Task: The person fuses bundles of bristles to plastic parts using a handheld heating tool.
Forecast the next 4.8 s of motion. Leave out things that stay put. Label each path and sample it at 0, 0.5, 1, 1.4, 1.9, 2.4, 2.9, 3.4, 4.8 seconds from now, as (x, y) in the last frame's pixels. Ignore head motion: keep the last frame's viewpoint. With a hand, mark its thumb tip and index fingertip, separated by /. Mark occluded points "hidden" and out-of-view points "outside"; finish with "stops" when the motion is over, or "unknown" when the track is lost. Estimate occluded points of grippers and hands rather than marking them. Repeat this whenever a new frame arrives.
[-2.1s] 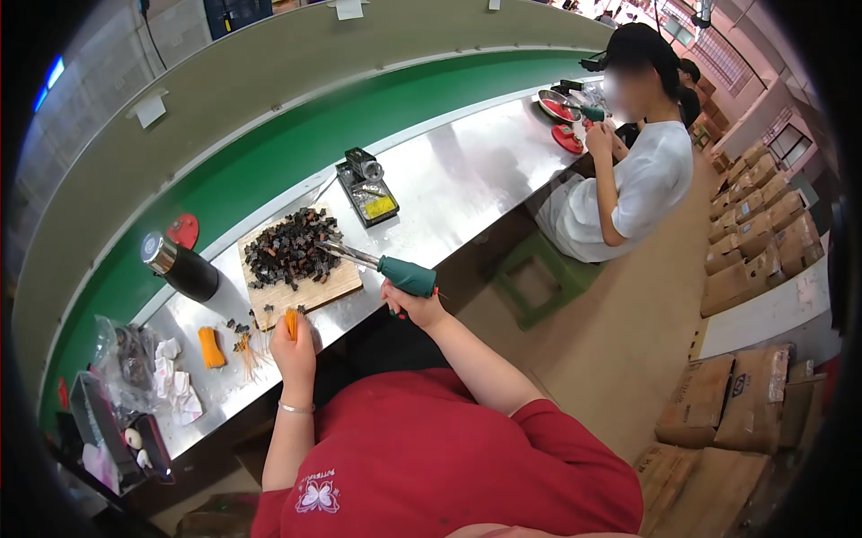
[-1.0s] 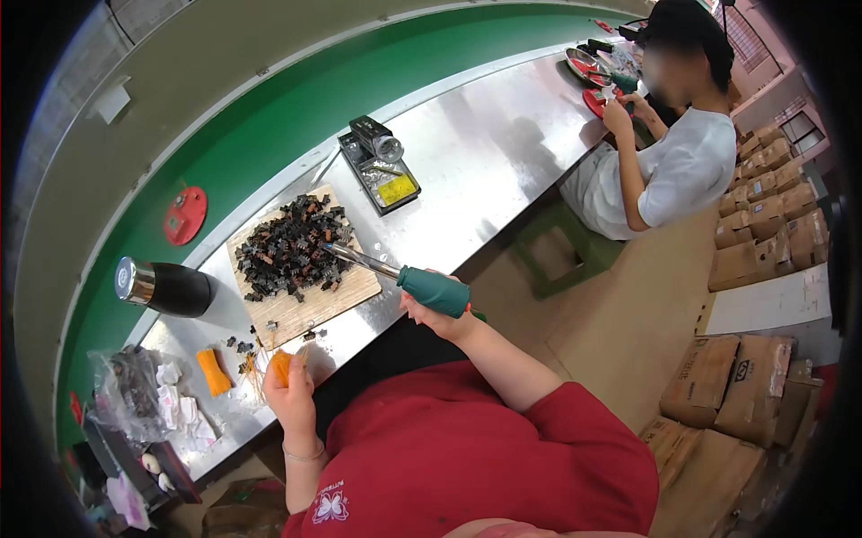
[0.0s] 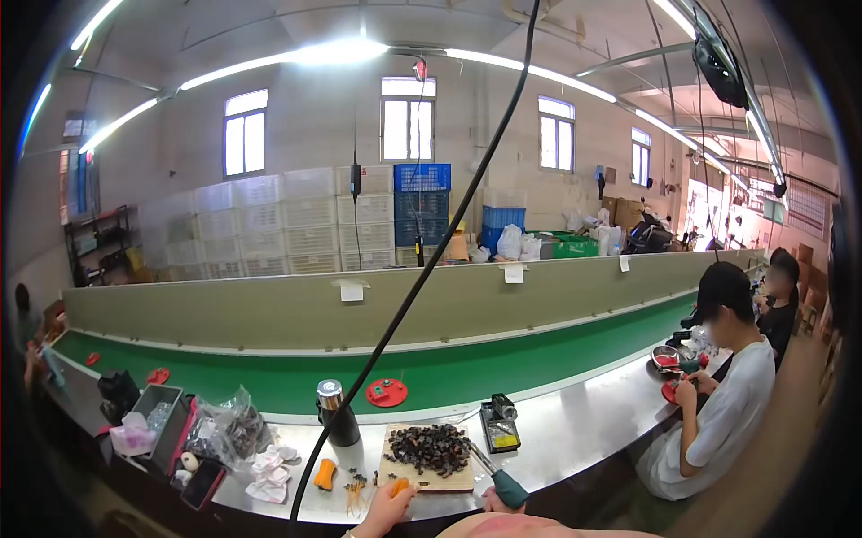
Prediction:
green soldering gun: (508, 488) (489, 506) (490, 520) (501, 533) outside (481, 527) (485, 525) (488, 519) (555, 425)
bundle of orange bristles: (399, 487) (431, 507) (423, 515) (386, 502) (376, 491) (369, 482) (381, 476) (351, 471) (399, 471)
left hand: (412, 487)/(410, 495) (444, 511)/(444, 518) (438, 516)/(437, 526) (403, 502)/(397, 510) (425, 537)/(428, 529) (381, 485)/(374, 485) (389, 477)/(378, 479) (361, 474)/(349, 471) (405, 478)/(383, 467)
right hand: (465, 506)/(464, 507) (460, 510)/(459, 507) (459, 522)/(460, 519) (466, 520)/(469, 519) (441, 535)/(441, 530) (451, 519)/(451, 508) (456, 518)/(457, 510) (464, 514)/(466, 508) (552, 424)/(543, 435)

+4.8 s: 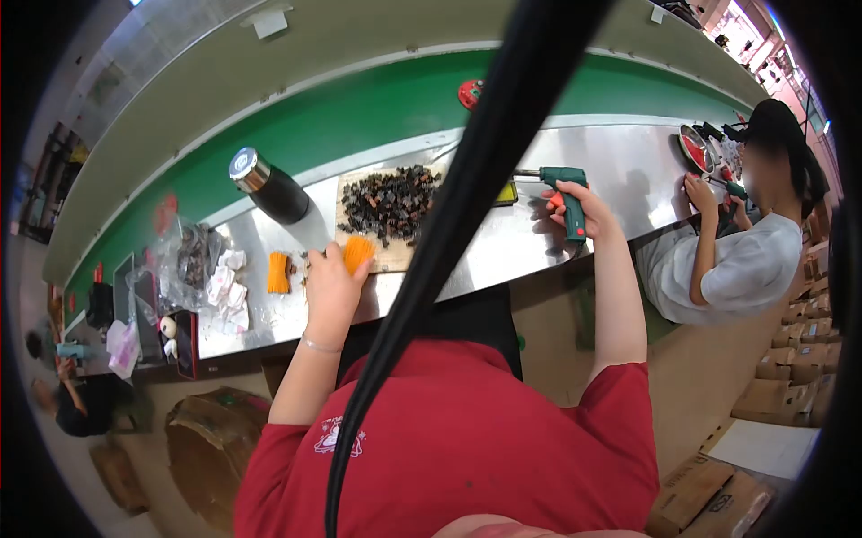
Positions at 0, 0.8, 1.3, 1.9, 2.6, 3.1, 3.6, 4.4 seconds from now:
left hand: (366, 261)/(337, 250) (316, 55)/(311, 28) unknown
right hand: (563, 181)/(549, 192) (622, 123)/(640, 105) unknown

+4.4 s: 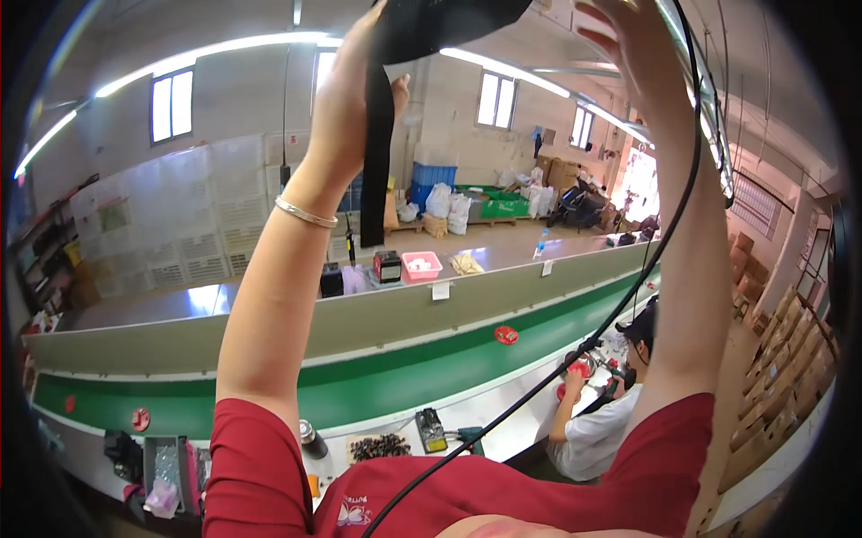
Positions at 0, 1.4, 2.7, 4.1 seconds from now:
left hand: (393, 85)/(384, 26) (429, 484)/(435, 482) (411, 354)/(419, 345) (336, 505)/(336, 495)
right hand: outside (440, 495)/(437, 492) (481, 472)/(478, 469) (403, 490)/(391, 498)

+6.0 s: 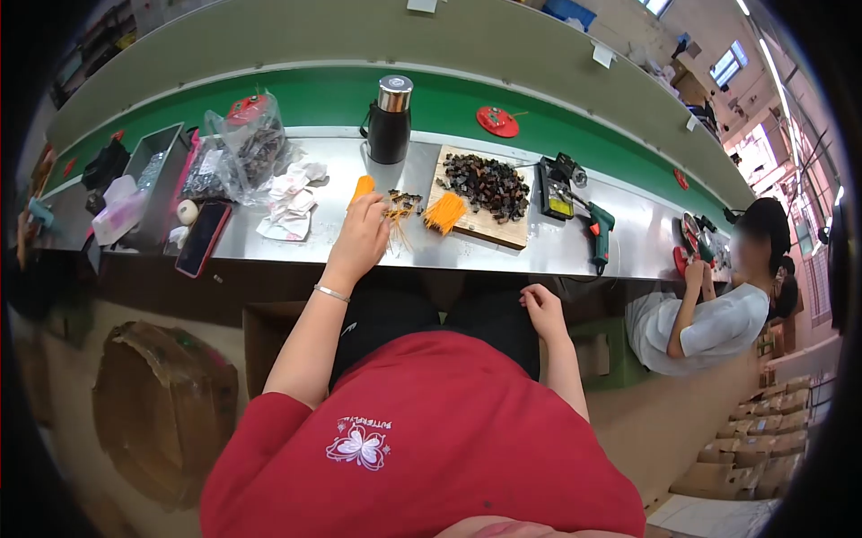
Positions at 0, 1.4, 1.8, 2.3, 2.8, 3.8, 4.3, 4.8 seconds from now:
green soldering gun: (601, 221) (601, 221) (601, 219) (616, 237) (617, 236) (568, 220) (565, 231) (560, 233)
left hand: (387, 222)/(385, 207) (379, 216)/(382, 204) (470, 204)/(482, 192) (474, 207)/(475, 203) (475, 223)/(475, 218) (461, 215)/(446, 200) (445, 207)/(435, 200) (438, 203)/(428, 199)
right hand: (527, 292)/(523, 292) (600, 253)/(609, 243) (596, 237)/(609, 232) (601, 254)/(606, 250) (599, 258)/(600, 242) (545, 236)/(546, 223) (538, 247)/(543, 233) (533, 248)/(539, 233)

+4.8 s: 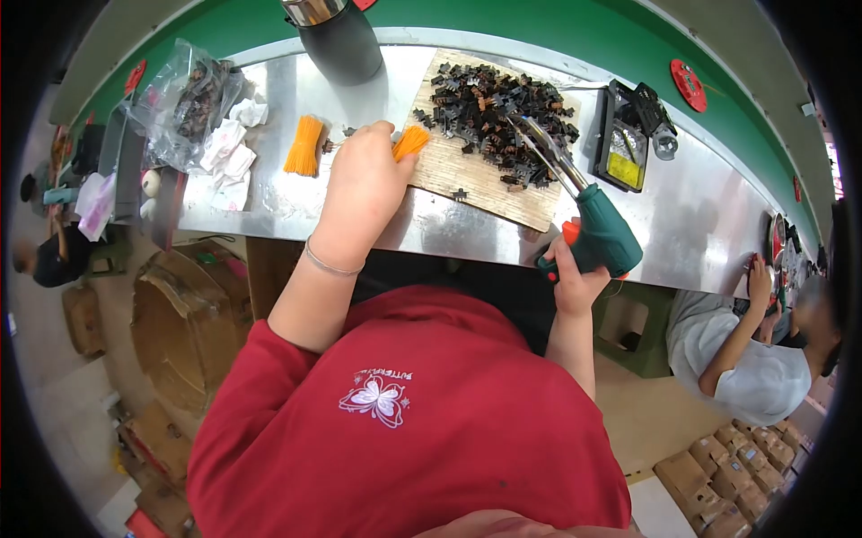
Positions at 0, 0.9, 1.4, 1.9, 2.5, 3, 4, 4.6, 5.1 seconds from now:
green soldering gun: (605, 234) (608, 232) (619, 255) (566, 304) (544, 326) (659, 467) (701, 414) (616, 298) (575, 321)
bundle of orange bristles: (408, 143) (400, 130) (448, 245) (480, 321) (473, 334) (479, 343) (479, 317) (437, 196) (426, 192)
left hand: (406, 156)/(389, 150) (395, 144)/(385, 138) (463, 238)/(476, 233) (492, 320)/(499, 329) (490, 331)/(491, 357) (497, 340)/(496, 360) (500, 318)/(500, 339) (450, 207)/(432, 186) (444, 194)/(433, 179)
right hand: (556, 242)/(574, 218) (560, 239)/(577, 217) (565, 248)/(586, 229) (529, 345)/(521, 252) (499, 355)/(488, 299) unknown

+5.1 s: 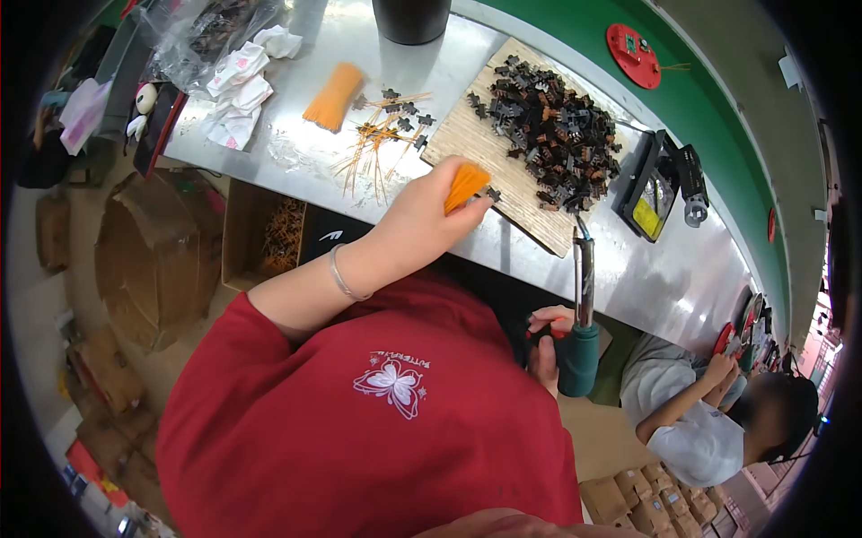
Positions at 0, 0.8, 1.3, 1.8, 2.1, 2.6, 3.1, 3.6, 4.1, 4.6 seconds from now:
green soldering gun: (578, 358) (555, 345) (555, 345) (568, 352) (563, 345) (546, 336) stops
left hand: (483, 195)/(473, 174) (486, 201)/(484, 189) (481, 200)/(474, 189) (474, 207)/(467, 200) (474, 206)/(458, 199) (476, 206)/(454, 206) (477, 205)/(457, 203) stops
right hand: (544, 331)/(557, 321) (531, 310)/(531, 307) (525, 312)/(530, 305) (548, 323)/(551, 303) (530, 316)/(529, 310) (508, 320)/(514, 311) (506, 316)/(514, 313) (511, 317)/(518, 310) (513, 313)/(515, 311) (508, 310)/(506, 308)

